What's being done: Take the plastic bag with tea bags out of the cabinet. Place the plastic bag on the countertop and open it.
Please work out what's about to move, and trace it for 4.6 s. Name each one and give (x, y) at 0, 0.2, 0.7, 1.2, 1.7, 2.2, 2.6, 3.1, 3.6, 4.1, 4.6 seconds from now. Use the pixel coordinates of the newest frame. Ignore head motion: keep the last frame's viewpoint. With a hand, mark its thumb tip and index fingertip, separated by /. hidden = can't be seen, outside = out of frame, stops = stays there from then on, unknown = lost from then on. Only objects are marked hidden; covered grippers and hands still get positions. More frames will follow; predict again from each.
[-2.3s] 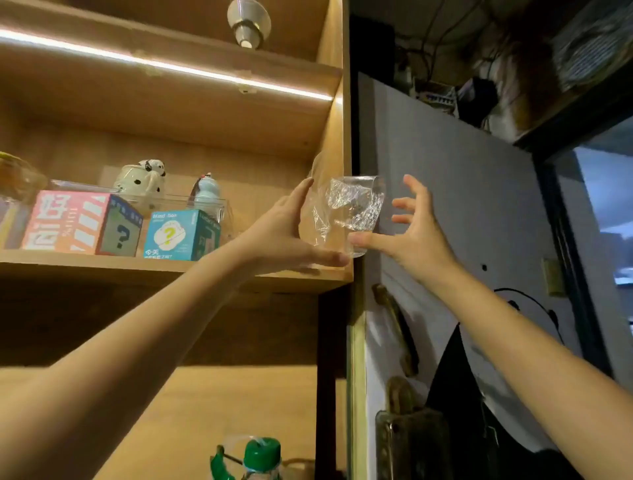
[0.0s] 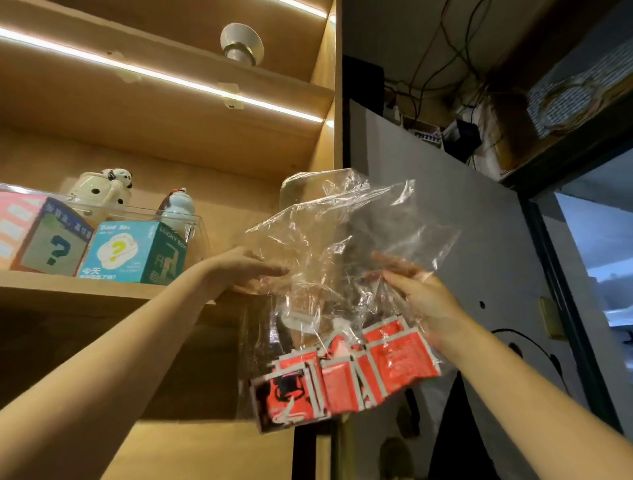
clear plastic bag: (341, 302) (340, 297) (349, 334) outside hidden hidden hidden hidden hidden hidden hidden
clear plastic bag: (321, 257) (318, 250) (323, 295) hidden hidden hidden hidden hidden hidden hidden hidden
red tea bags: (344, 374) (343, 369) outside hidden hidden hidden hidden hidden hidden hidden hidden
brown tea bags: (312, 307) (310, 303) (302, 403) hidden hidden hidden hidden hidden hidden hidden hidden
left hand: (291, 271)/(274, 281) (291, 263)/(275, 270) (282, 278)/(281, 271) outside unknown
right hand: (377, 275)/(369, 263) (381, 266)/(382, 258) (387, 273)/(383, 260) outside unknown

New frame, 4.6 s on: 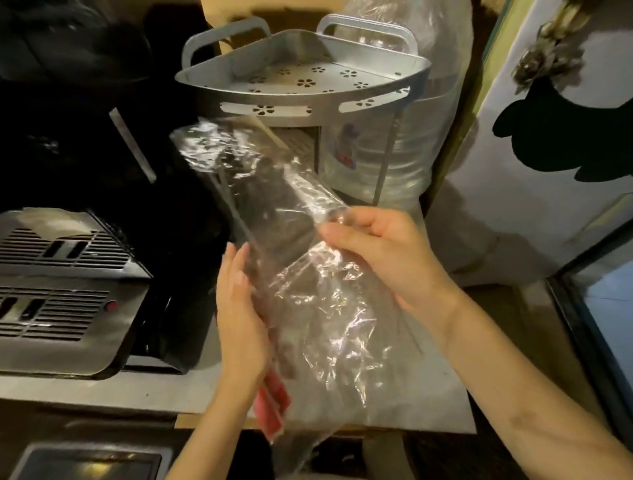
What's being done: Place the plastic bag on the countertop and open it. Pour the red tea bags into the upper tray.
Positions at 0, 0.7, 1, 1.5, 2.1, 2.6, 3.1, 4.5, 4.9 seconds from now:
clear plastic bag: (312, 292) (352, 344) (347, 332) (347, 337) (353, 332) (377, 328) (389, 341) (377, 365) (355, 335)
clear plastic bag: (312, 302) (344, 354) (340, 343) (338, 353) stops
red tea bags: (270, 401) (287, 332) (285, 320) (291, 327) (291, 327) (291, 327) (291, 327) (312, 331) (330, 268)
brown tea bags: (328, 315) (298, 352) (304, 337) stops
left hand: (244, 265)/(249, 237) (358, 326)/(348, 293) (350, 312)/(341, 279) (352, 312)/(341, 278) (348, 312)/(340, 279) (353, 316)/(345, 279) (373, 324)/(364, 286) (303, 365)/(294, 349) (277, 266)/(295, 275)
right hand: (319, 229)/(322, 242) (407, 333)/(404, 342) (400, 312)/(406, 302) (356, 313)/(333, 294) (412, 293)/(411, 303) (487, 323)/(462, 309) (458, 274)/(445, 270) (319, 313)/(318, 297) (361, 265)/(359, 264)

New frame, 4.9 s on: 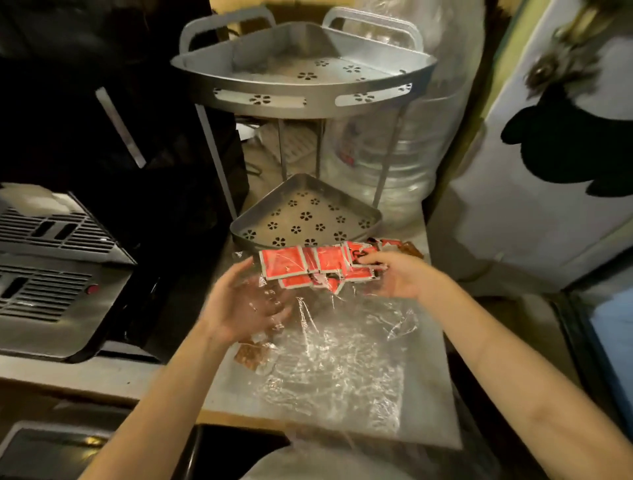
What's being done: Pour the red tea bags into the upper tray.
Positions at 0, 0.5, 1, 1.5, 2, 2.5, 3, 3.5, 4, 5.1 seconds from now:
clear plastic bag: (341, 336) (365, 301) (359, 109) outside outside outside outside outside outside outside
red tea bags: (318, 265) (362, 202) outside hidden hidden outside outside outside outside (316, 5)
left hand: (265, 260)/(284, 270) (335, 218)/(339, 216) outside unknown
right hand: (353, 266)/(352, 264) (395, 209)/(379, 205) outside unknown

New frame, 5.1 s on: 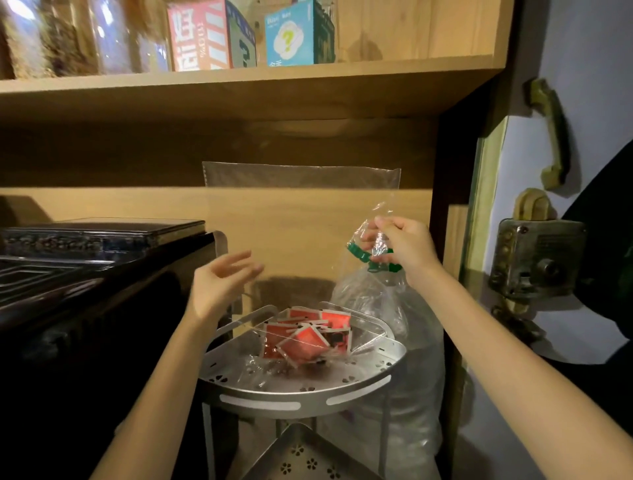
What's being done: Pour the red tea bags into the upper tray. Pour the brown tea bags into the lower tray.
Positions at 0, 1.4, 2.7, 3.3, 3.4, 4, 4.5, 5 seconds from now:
clear plastic bag: (302, 257) (314, 203) outside outside outside outside outside outside
red tea bags: (307, 335) (303, 362) stops
left hand: (261, 266)/(255, 254) (250, 206)/(254, 207) outside outside outside outside outside outside
right hand: (377, 217)/(366, 225) (385, 222)/(373, 219) (471, 470)/(451, 472) outside outside outside outside outside

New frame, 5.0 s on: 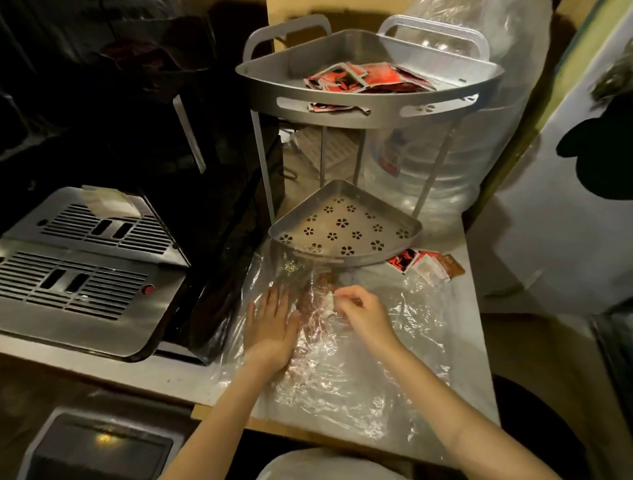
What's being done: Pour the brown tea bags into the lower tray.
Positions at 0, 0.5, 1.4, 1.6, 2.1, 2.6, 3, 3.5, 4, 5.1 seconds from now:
clear plastic bag: (277, 322) (282, 334) (284, 339) stops
clear plastic bag: (361, 351) (361, 351) (386, 330) (392, 310) (400, 300) (368, 325) (368, 340) (365, 334) (368, 335) (400, 342)
brown tea bags: (312, 317) (322, 315) (346, 312) (354, 336) (361, 331) (308, 319) stops
left hand: (296, 308)/(285, 285) (328, 307)/(313, 281) (326, 310)/(317, 284) (321, 308)/(316, 285) (342, 281)/(357, 293) (311, 286)/(293, 270) (331, 288)/(317, 263) (392, 310)/(383, 277) (397, 312)/(389, 280) (405, 321)/(389, 282)
right hand: (335, 298)/(331, 292) (416, 325)/(456, 315) (402, 263)/(400, 267) (402, 245)/(394, 243) (426, 219)/(418, 218) (427, 300)/(421, 300) (421, 304)/(438, 263) (408, 273)/(398, 251) (442, 282)/(442, 280) (485, 274)/(478, 276)

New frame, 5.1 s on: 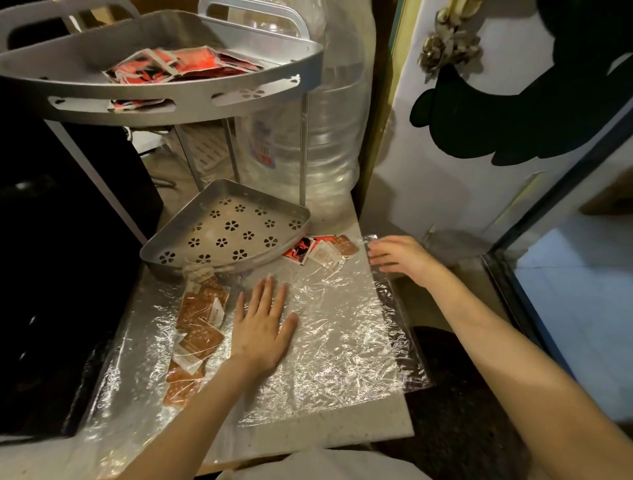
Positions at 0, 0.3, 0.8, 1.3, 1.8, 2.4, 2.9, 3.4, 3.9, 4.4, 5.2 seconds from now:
clear plastic bag: (297, 336) (294, 340) (277, 338) (275, 333) (282, 356) (275, 348) (273, 331) (208, 184) (222, 216) (226, 218) (220, 201)
brown tea bags: (196, 338) (198, 328) (198, 329) (195, 328) (214, 322) (248, 272) (255, 241) (208, 110) (230, 191) (225, 196) (226, 194)
left hand: (297, 314)/(283, 277) (293, 301)/(284, 269) (210, 352)/(169, 328) (204, 376)/(178, 364) (209, 365)/(202, 344) (228, 283)/(234, 284) (242, 257)/(234, 241) (180, 129)/(160, 73) (200, 208)/(185, 171) (203, 205)/(198, 188) (172, 180)/(178, 173)
right hand: (368, 247)/(366, 250) (344, 250)/(338, 236) (209, 306)/(208, 261) (199, 317)/(194, 277) (228, 312)/(227, 284) (267, 262)/(268, 252) (279, 267)/(273, 247) (254, 163)/(257, 122) (249, 212)/(257, 181) (248, 205)/(250, 186) (267, 165)/(258, 154)

